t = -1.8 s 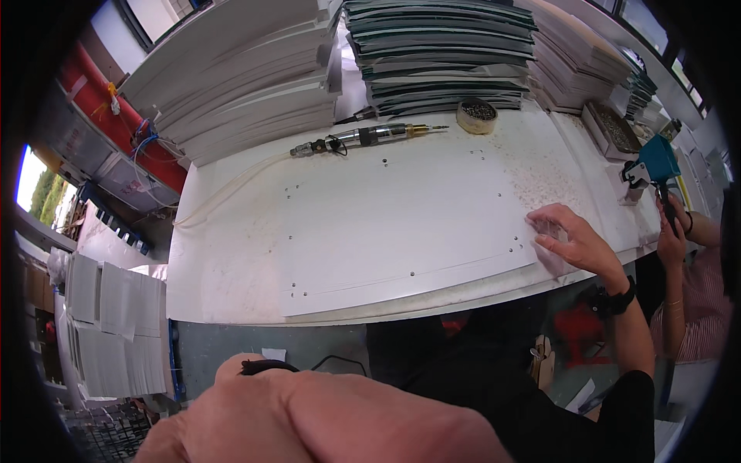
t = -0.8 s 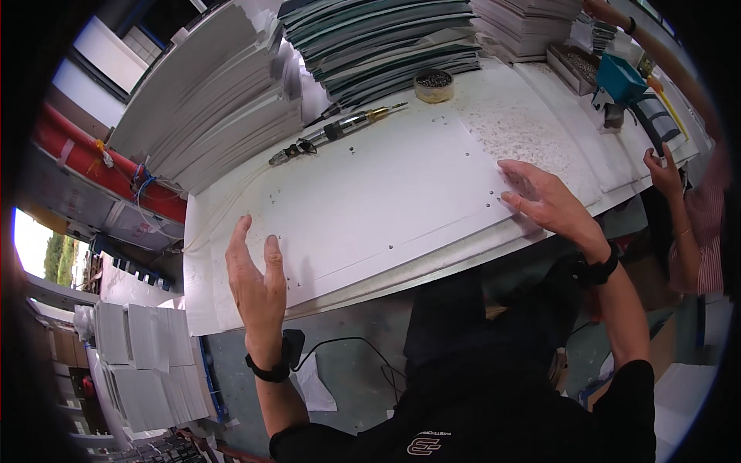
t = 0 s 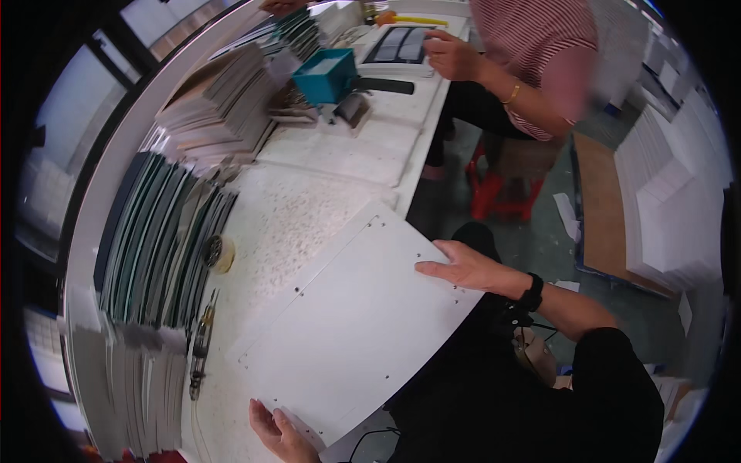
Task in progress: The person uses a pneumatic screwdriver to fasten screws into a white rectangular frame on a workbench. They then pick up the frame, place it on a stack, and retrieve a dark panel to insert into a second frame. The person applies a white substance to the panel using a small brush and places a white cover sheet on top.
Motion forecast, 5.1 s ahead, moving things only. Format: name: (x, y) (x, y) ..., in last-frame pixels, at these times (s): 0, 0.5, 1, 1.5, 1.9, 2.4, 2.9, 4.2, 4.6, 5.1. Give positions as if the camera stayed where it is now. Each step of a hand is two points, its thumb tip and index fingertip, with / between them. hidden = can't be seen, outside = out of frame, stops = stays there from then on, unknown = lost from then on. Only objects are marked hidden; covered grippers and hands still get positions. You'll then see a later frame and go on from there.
white framed mirror with backing board: (357, 322) (488, 294) (564, 285) (622, 254) (648, 257) (669, 260) (661, 230) (669, 231) stops
left hand: (272, 415)/(251, 404) (347, 326)/(333, 318) (467, 221)/(473, 232) (569, 238)/(568, 243) (612, 244)/(608, 247) (639, 247)/(637, 251) (636, 223)/(635, 226) (636, 227)/(630, 232) (713, 337)/(712, 338) unknown
right hand: (415, 271)/(420, 268) (551, 272)/(539, 263) (602, 326)/(609, 321) (624, 320)/(634, 310) (634, 319)/(624, 318) (657, 316)/(645, 318) (654, 277)/(643, 277) (650, 262)/(646, 269) (693, 353)/(691, 356) unknown

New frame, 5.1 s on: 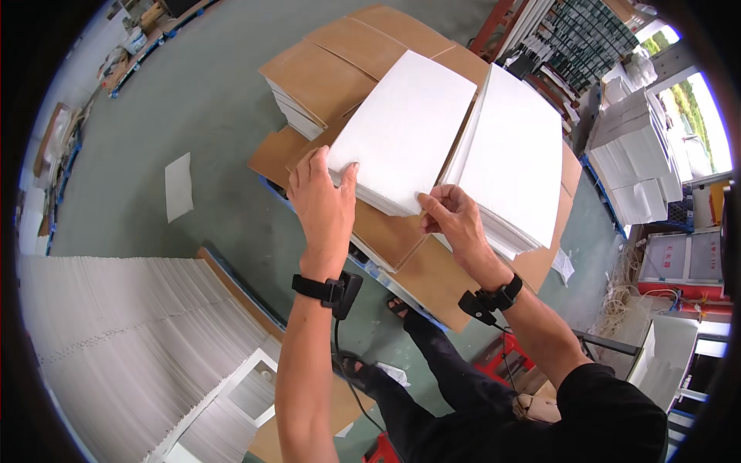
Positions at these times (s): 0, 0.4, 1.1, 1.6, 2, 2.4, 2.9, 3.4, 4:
small white cover sheet: (405, 127) (409, 124) (413, 122) (336, 304) (290, 386) (266, 385) stops
left hand: (353, 164)/(323, 147) (355, 170)/(324, 152) (362, 177)/(333, 158) (350, 354)/(350, 347) (306, 397)/(313, 399) (278, 393)/(284, 393) (289, 384)/(268, 382) (310, 378)/(292, 369) (469, 200)/(448, 183)
right hand: (423, 193)/(428, 199) (430, 187)/(435, 196) (457, 180)/(453, 181) (443, 313)/(437, 308) (400, 368)/(388, 360) (401, 386)/(392, 376) (398, 383)/(391, 372) (399, 376)/(394, 368) (545, 231)/(543, 228)

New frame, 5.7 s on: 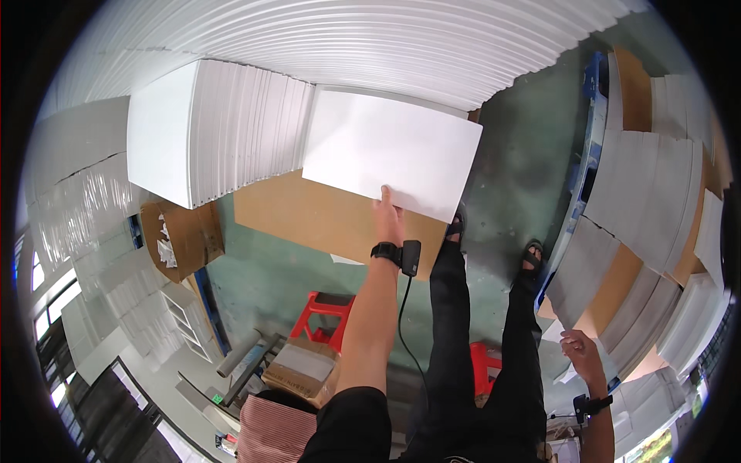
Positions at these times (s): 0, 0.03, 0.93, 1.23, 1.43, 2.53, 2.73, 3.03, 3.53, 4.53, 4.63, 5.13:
large white cover sheet: (391, 150) (388, 149) (389, 137) (393, 137) (376, 148) (376, 148) (376, 148) (376, 148) hidden hidden hidden hidden
left hand: (384, 189)/(390, 193) (381, 185)/(388, 189) (373, 172)/(379, 173) (368, 170)/(376, 175) (376, 200)/(383, 201) (482, 418)/(485, 409) (489, 420)/(493, 412) (502, 413)/(505, 406) (497, 422)/(501, 414) outside outside outside
right hand: (565, 346)/(565, 337) (563, 346)/(563, 337) (561, 337)/(560, 330) (560, 337)/(559, 330) (562, 331)/(561, 323) (461, 421)/(454, 408) (436, 447)/(428, 437) (421, 457)/(415, 449) outside outside outside outside

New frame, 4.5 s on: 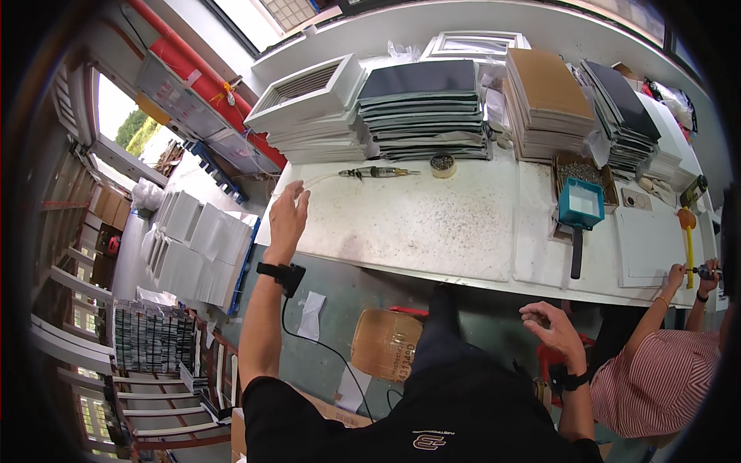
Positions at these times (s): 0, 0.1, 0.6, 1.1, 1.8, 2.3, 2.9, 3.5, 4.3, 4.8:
empty white rectangular frame: (301, 88) (301, 88) (301, 83) (321, 135) (391, 226) (391, 214) stops
left hand: (306, 193)/(299, 183) (303, 155)/(291, 141) (308, 105)/(306, 95) (328, 197)/(339, 157) (412, 270)/(424, 252) (380, 114)/(369, 98) (382, 107)/(371, 94) (385, 111)/(376, 97) (381, 109)/(372, 96) (385, 113)/(382, 98)
right hand: (527, 324)/(525, 312) (521, 306)/(519, 294) (473, 230)/(473, 224) (479, 242)/(478, 236) (497, 240)/(496, 236) (485, 102)/(489, 103) (486, 88)/(492, 92) (486, 77)/(493, 89) (497, 92)/(500, 101) (497, 86)/(502, 97)

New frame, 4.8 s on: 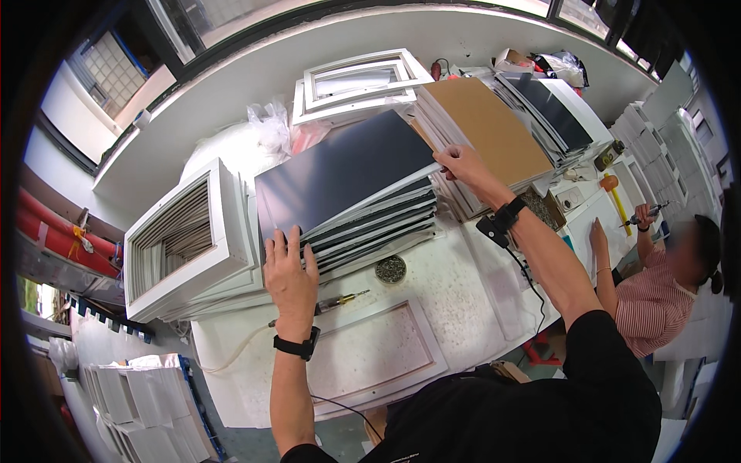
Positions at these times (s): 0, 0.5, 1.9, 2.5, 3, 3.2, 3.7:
dark rectangular panel: (345, 171) (347, 160) (333, 147) (315, 92) (303, 85) (322, 170) (396, 339)
left hand: (304, 248)/(292, 228) (304, 251)/(293, 228) (315, 234)/(314, 227) (266, 149)/(282, 145) (245, 154)/(259, 146) (263, 247)/(284, 244) (309, 396)/(321, 398)
right hand: (435, 154)/(443, 167) (436, 135)/(441, 150) (405, 87)/(406, 95) (434, 65)/(430, 70) (418, 80)/(405, 93) (470, 100)/(438, 113) (456, 290)/(449, 291)

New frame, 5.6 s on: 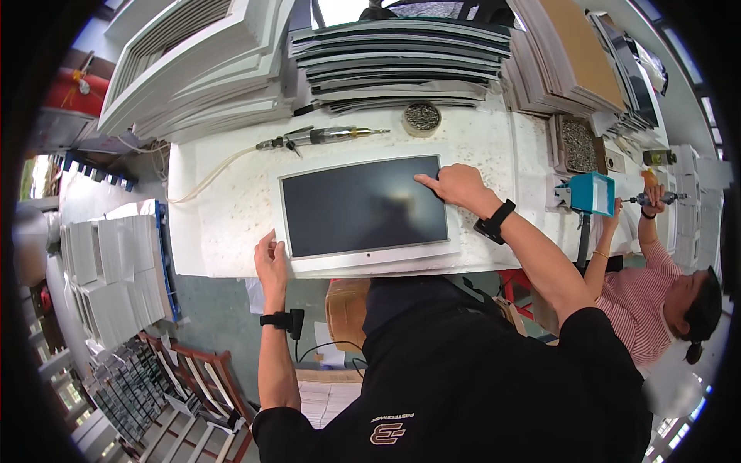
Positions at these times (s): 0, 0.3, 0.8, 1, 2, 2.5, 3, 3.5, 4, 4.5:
teal glue applicator with black handle: (591, 193) (591, 193) (591, 193) (591, 193) (591, 193) (586, 195) (586, 186) (474, 174) (457, 176) (404, 176)
left hand: (280, 246)/(272, 232) (380, 227)/(369, 191) (413, 213)/(402, 173) (373, 239)/(363, 189) (466, 244)/(467, 202) (548, 213)/(548, 176) (542, 231)/(525, 222) (302, 243)/(285, 231) (291, 237)/(272, 232) (293, 235)/(274, 231)
right hand: (418, 179)/(453, 197) (435, 193)/(453, 200) (444, 209)/(453, 203) (439, 224)/(451, 201) (560, 237)/(570, 228) (567, 223)/(569, 233) (583, 216)/(588, 206) (504, 193)/(513, 185) (488, 192)/(494, 182) (444, 191)/(448, 181)

